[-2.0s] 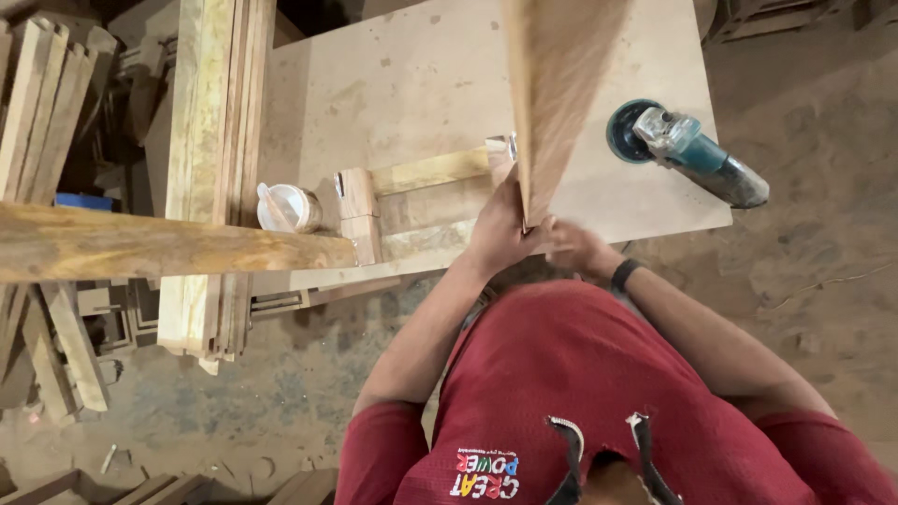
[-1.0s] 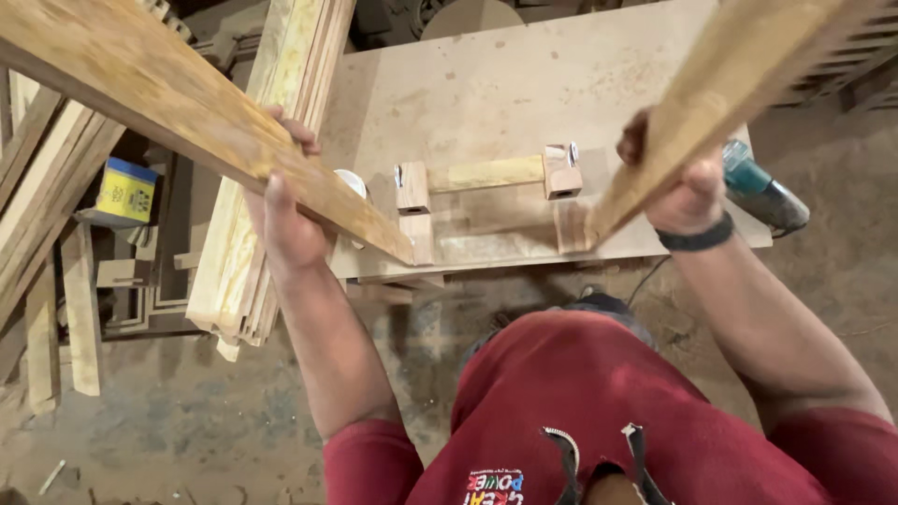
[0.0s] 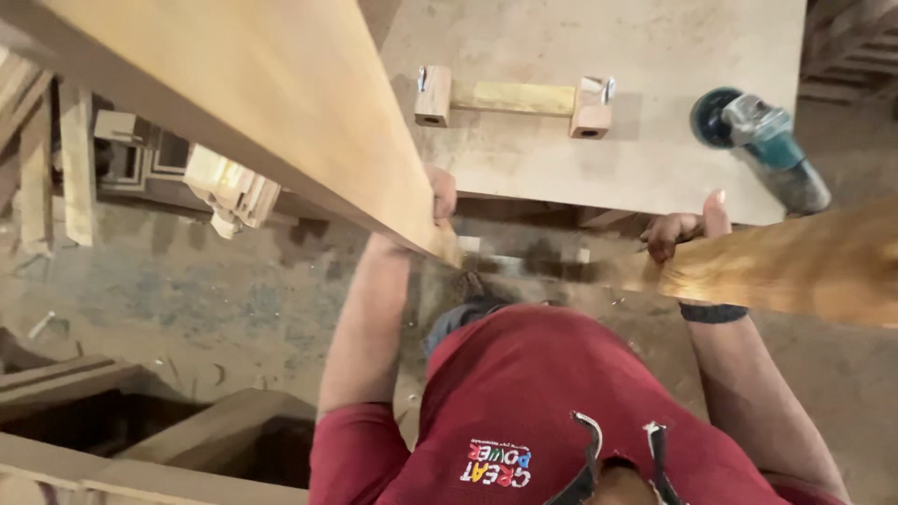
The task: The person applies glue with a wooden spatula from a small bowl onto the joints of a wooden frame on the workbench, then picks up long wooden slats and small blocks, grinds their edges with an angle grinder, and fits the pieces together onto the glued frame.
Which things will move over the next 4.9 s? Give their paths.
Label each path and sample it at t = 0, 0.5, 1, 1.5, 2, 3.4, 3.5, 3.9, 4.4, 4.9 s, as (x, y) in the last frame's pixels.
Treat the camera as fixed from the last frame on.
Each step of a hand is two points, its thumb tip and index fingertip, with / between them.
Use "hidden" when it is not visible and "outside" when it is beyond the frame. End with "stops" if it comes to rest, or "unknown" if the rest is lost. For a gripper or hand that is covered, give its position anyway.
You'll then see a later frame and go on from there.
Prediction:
wooden frame with two long slats: (522, 268) (487, 213) (469, 192) (503, 190) (545, 170) (499, 212) (477, 219) (383, 215) (342, 229) (334, 235)
short wooden crosspiece with end blocks: (514, 98) (514, 98) (514, 98) (514, 98) (514, 98) (551, 134) (551, 142) (609, 49) (566, 113) (550, 114)
left hand: (407, 179)/(431, 212) (397, 201)/(424, 247) (405, 188)/(423, 229) (375, 196)/(409, 221) (375, 179)/(363, 160) (396, 159)/(379, 139) (401, 161)/(381, 136) (411, 174)/(382, 136) (423, 176)/(399, 123) (421, 170)/(400, 116)
right hand: (727, 197)/(676, 258) (683, 218)/(626, 259) (668, 198)/(603, 229) (610, 195)/(572, 222) (588, 160)/(590, 156) (584, 166)/(590, 131) (585, 172)/(588, 144) (656, 107)/(641, 53) (679, 159)/(627, 84) (674, 153)/(607, 104)

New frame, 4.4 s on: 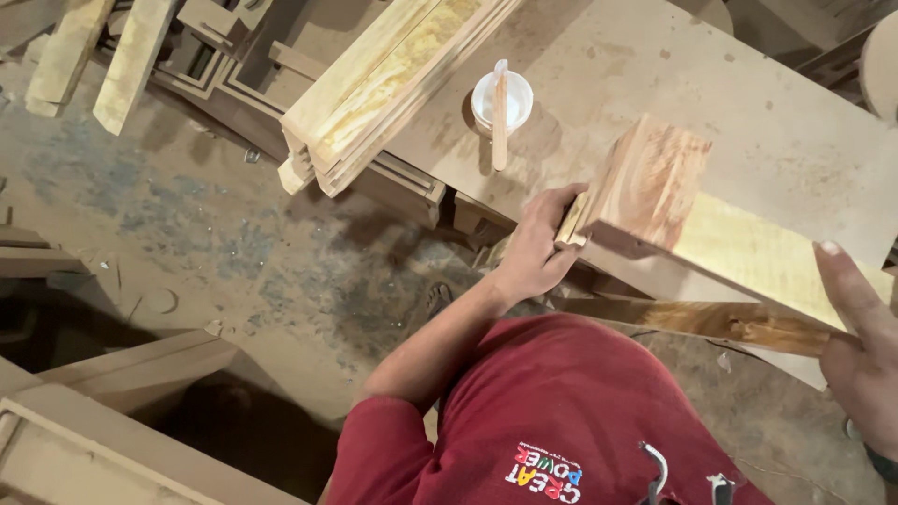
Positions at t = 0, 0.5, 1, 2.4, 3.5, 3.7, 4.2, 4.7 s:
wooden frame with two long slats: (540, 297) (531, 302) (547, 298) (530, 320) (520, 290) (507, 285) (502, 283) (514, 290)
short wooden crosspiece with end blocks: (772, 262) (767, 261) (758, 255) (745, 226) (772, 243) (798, 230) (839, 243) (873, 209)
left hand: (578, 244)/(580, 186) (578, 238)/(586, 180) (583, 242)/(587, 170) (573, 108)/outside (597, 247)/(585, 193) (603, 239)/(591, 187) (619, 218)/(610, 175) (601, 233)/(592, 189)
right hand: (845, 344)/(828, 257) (847, 339)/(815, 273) (841, 329)/(820, 257) (818, 295)/(791, 222) (831, 319)/(827, 243) (830, 308)/(837, 223) (894, 312)/outside outside/(895, 207)

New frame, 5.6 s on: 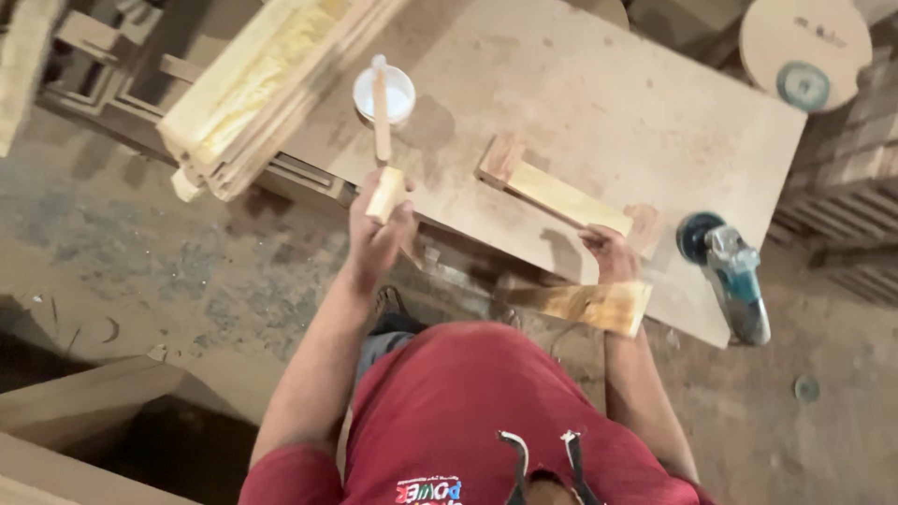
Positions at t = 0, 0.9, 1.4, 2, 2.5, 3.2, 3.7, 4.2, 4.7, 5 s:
wooden frame with two long slats: (460, 281) (478, 287) (516, 339) (544, 385) (563, 427) (527, 388) (516, 331) (500, 283) (537, 294) (524, 292)
short wooden crosspiece with end blocks: (567, 201) (554, 215) stops
left hand: (410, 204)/(406, 178) (421, 343)/(452, 324) (504, 451)/(527, 420) outside (575, 441)/(622, 340) (539, 414)/(553, 394) (489, 358)/(502, 335) (455, 266)/(454, 248) (452, 270)/(419, 220) (558, 382)/(562, 304)
right hand: (617, 228)/(591, 214) (647, 387)/(641, 366) (667, 334)/(668, 340) (629, 395)/(617, 382) (636, 432)/(637, 395) outside outside/(556, 480) (604, 314)/(571, 327) (593, 304)/(566, 324) (601, 300)/(586, 306)

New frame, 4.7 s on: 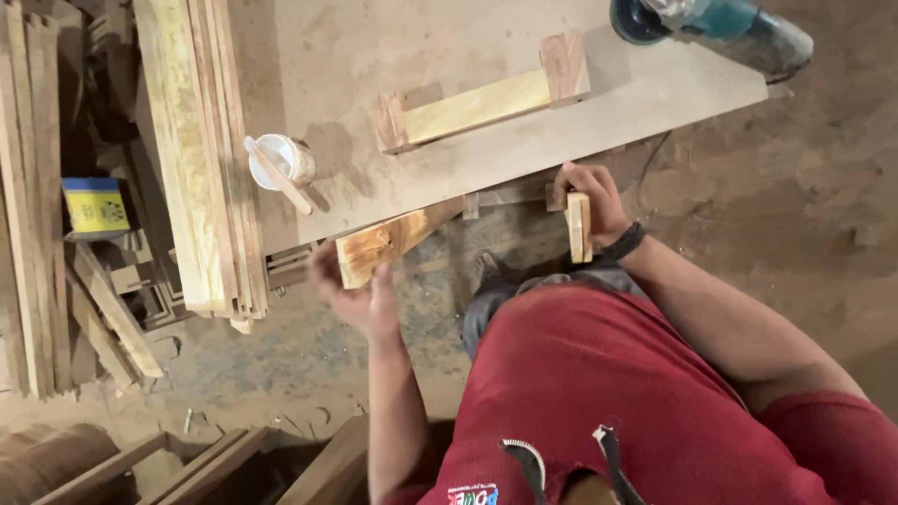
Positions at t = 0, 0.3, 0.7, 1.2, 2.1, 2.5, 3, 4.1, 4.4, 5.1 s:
wooden frame with two long slats: (511, 196) (514, 196) (513, 186) (514, 185) (463, 228) (464, 230) (461, 229) (453, 229) stops
teal angle grinder: (718, 20) (718, 20) (706, 3) (692, 91) (769, 319) (750, 306) (729, 285) (704, 299) (718, 292) (727, 285)
left hand: (383, 258)/(324, 243) (543, 282)/(481, 217) (593, 259)/(581, 191) (596, 257)/(582, 187) (611, 226)/(598, 149) (618, 222)/(605, 149) (627, 220)/(612, 145) (641, 222)/(626, 146) (638, 224)/(627, 147) (645, 219)/(630, 145)
right hand: (568, 163)/(560, 200) (574, 151)/(566, 168) (673, 46)/outside (665, 116)/(675, 82) (855, 320)/(794, 260) (873, 279)/(775, 230) (829, 244)/(738, 211) (789, 265)/(727, 217) (799, 259)/(741, 211) (815, 250)/(745, 207)

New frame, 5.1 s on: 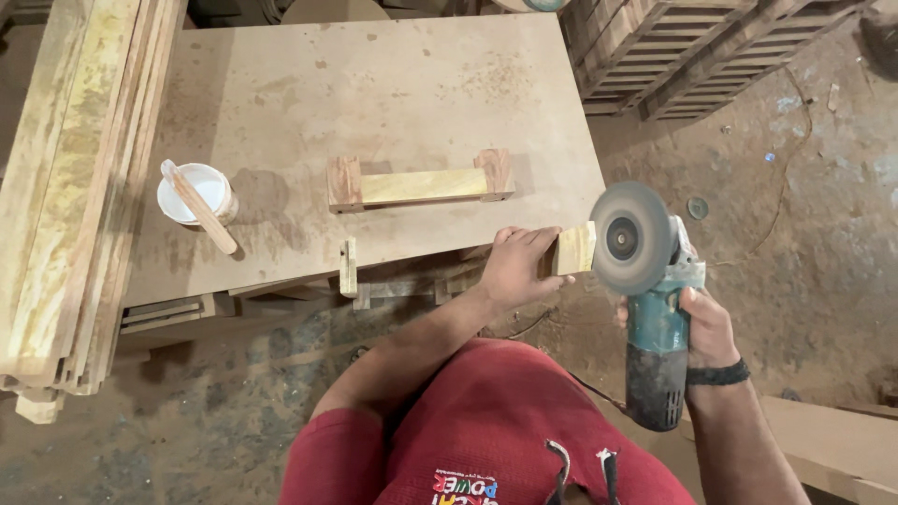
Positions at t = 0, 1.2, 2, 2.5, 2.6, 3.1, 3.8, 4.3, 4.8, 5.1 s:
wooden frame with two long slats: (403, 289) (402, 289) (416, 283) (450, 274) (455, 269) (473, 248) (436, 278) (407, 322) (365, 388) (367, 412)
teal angle grinder: (655, 309) (656, 311) (659, 323) (649, 262) (627, 250) (557, 197) (543, 180) stops
left hand: (570, 283)/(557, 229) (571, 285)/(560, 229) (570, 292)/(559, 237) (551, 309)/(551, 256) (547, 308)/(550, 255) (553, 313)/(551, 256) (428, 301)/(407, 297) (361, 267)/(334, 247) (381, 288)/(358, 257) (348, 330)/(309, 288)
right hand: (690, 290)/(637, 272) (689, 304)/(644, 271) (698, 327)/(652, 278) (682, 256)/(642, 229) (647, 238)/(620, 217) (541, 185)/(562, 148) (543, 257)/(510, 233) (493, 340)/(489, 292) (450, 458)/(427, 431) (348, 327)/(320, 286)

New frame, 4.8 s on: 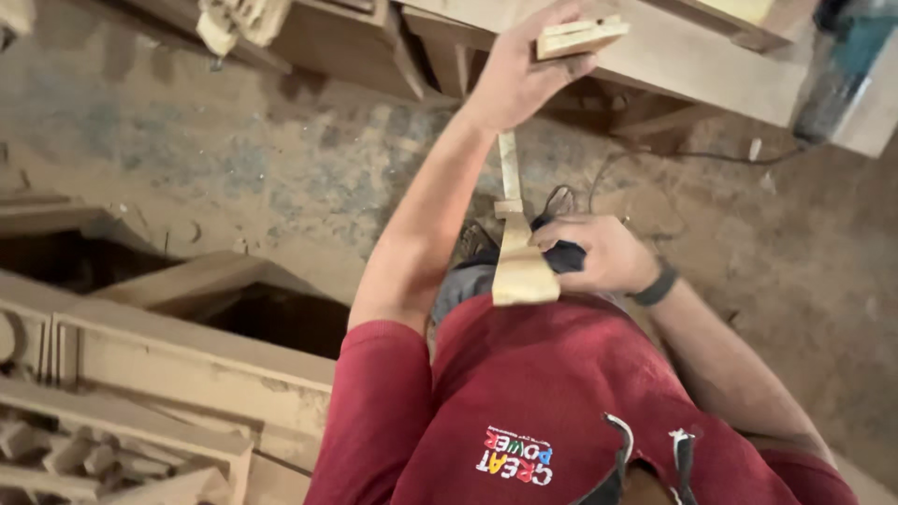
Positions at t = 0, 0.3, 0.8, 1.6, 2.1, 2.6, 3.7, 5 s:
wooden frame with two long slats: (509, 168) (500, 191) (510, 160) (545, 147) (559, 131) (587, 112) (511, 155) (498, 142)
short wooden crosspiece with end blocks: (730, 11) (730, 11) (730, 11) (730, 11) (730, 11) (730, 11) outside outside
left hand: (592, 65)/(584, 15) (538, 89)/(516, 20) (508, 261)/(504, 262) (492, 28)/(520, 97) (483, 122)/(453, 131) (403, 86)/(460, 59) (505, 46)/outside (510, 41)/outside
right hand: (552, 279)/(543, 244) (534, 90)/(536, 19) (530, 39)/outside (663, 178)/(703, 148) (665, 162)/(698, 140) (719, 205)/(712, 119) (827, 53)/outside (845, 90)/outside

